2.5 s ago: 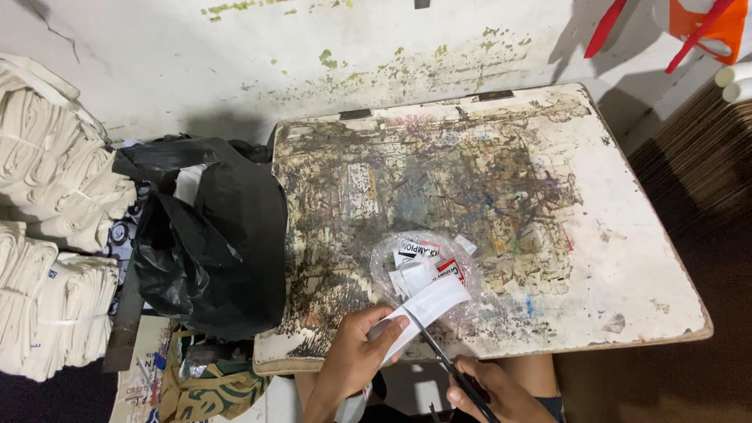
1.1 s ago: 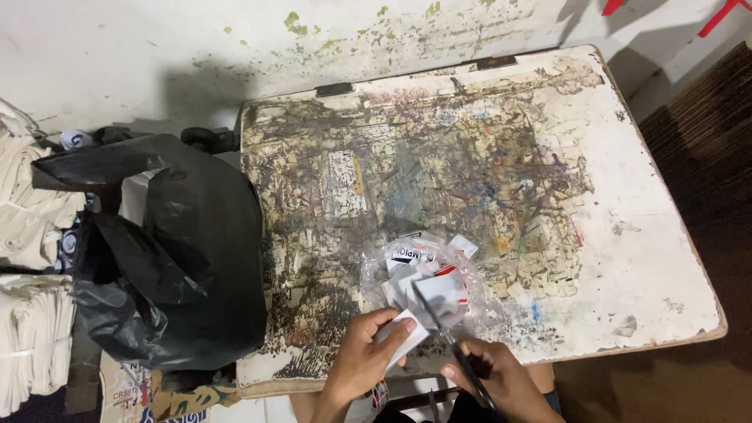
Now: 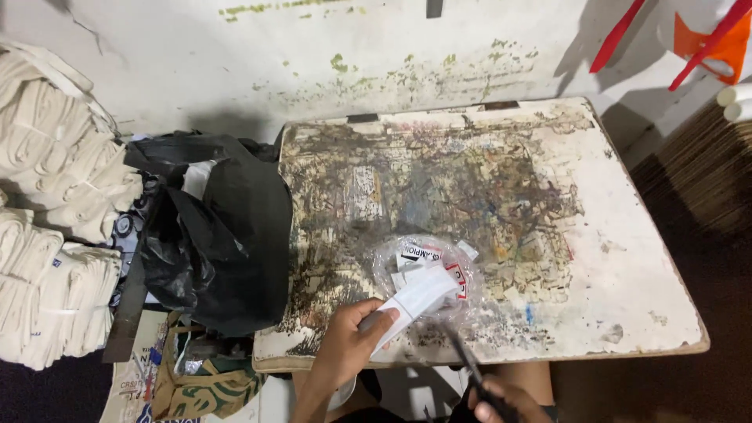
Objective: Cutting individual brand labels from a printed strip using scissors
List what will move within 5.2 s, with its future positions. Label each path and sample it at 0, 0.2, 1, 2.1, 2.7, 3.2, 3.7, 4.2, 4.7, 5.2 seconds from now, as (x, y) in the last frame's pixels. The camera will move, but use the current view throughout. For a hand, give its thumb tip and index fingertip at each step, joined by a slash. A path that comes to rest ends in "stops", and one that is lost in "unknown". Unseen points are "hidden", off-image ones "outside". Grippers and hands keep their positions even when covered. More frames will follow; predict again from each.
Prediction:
black-handled scissors: (474, 371) (454, 379) (449, 373) (451, 360) (454, 315) (497, 290) (507, 339) (459, 371) (465, 373) (465, 367)
white printed label strip: (405, 305) (411, 308) (418, 317) (408, 326) (414, 321) (430, 332) (416, 310) (425, 313) (428, 317) (432, 320)
left hand: (396, 317)/(401, 319) (403, 319)/(407, 322) (411, 326)/(414, 332) (418, 326)/(421, 332) (427, 313)/(429, 321) (417, 339)/(421, 353) (404, 322)/(408, 325) (413, 321)/(417, 325) (415, 324)/(419, 328) (420, 330)/(424, 334)
right hand: (478, 404)/(472, 407) (456, 406)/(464, 414) (448, 395)/(450, 399) (445, 372)/(461, 387) (439, 339)/(454, 347) (475, 307)/(478, 318) (498, 356)/(489, 364) (458, 391)/(463, 401) (455, 379)/(470, 397) (454, 375)/(467, 392)

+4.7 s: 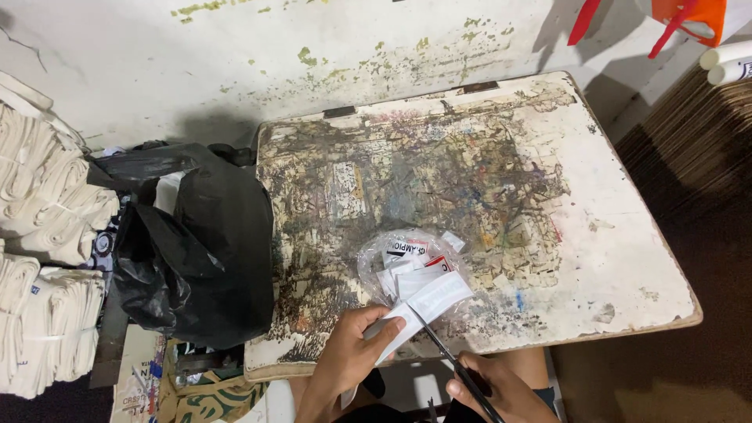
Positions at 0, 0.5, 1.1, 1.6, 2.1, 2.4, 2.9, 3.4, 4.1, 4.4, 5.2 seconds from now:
black-handled scissors: (457, 367) (456, 361) (447, 336) (444, 303) (477, 292) (478, 285) (475, 298) (452, 353) (446, 340) (446, 339) (448, 347)
white printed label strip: (416, 314) (420, 316) (401, 317) (407, 328) (419, 334) (418, 323) (399, 287) (406, 278) (410, 285) (412, 286) (400, 270)
left hand: (403, 323)/(408, 325) (407, 329)/(413, 331) (407, 314)/(411, 318) (417, 321)/(422, 325) (408, 337)/(409, 349) (403, 330)/(408, 336) (384, 295)/(391, 303) (393, 284)/(398, 292) (397, 294)/(402, 299) (398, 295)/(404, 300) (387, 288)/(386, 280)
right hand: (447, 374)/(464, 390) (445, 371)/(459, 385) (435, 346)/(466, 361) (428, 324)/(444, 343) (454, 313)/(458, 325) (455, 301)/(459, 309) (453, 308)/(462, 323) (448, 366)/(449, 362) (438, 354)/(455, 368) (438, 352)/(455, 364) (446, 362)/(462, 384)

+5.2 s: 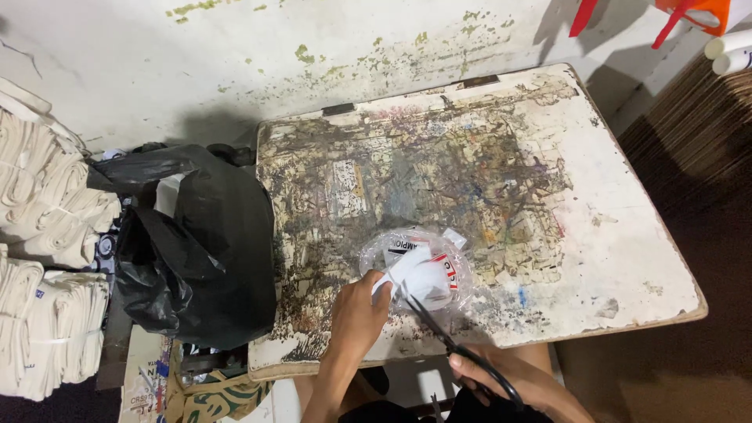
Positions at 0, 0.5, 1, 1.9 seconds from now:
white printed label strip: (401, 268) (413, 284) stops
left hand: (389, 285)/(387, 278) (400, 294)/(405, 299) (401, 297)/(404, 300) (407, 304)/(409, 305)
right hand: (449, 359)/(465, 381) (434, 348)/(449, 363) (438, 351)/(450, 364) (436, 347)/(460, 357)

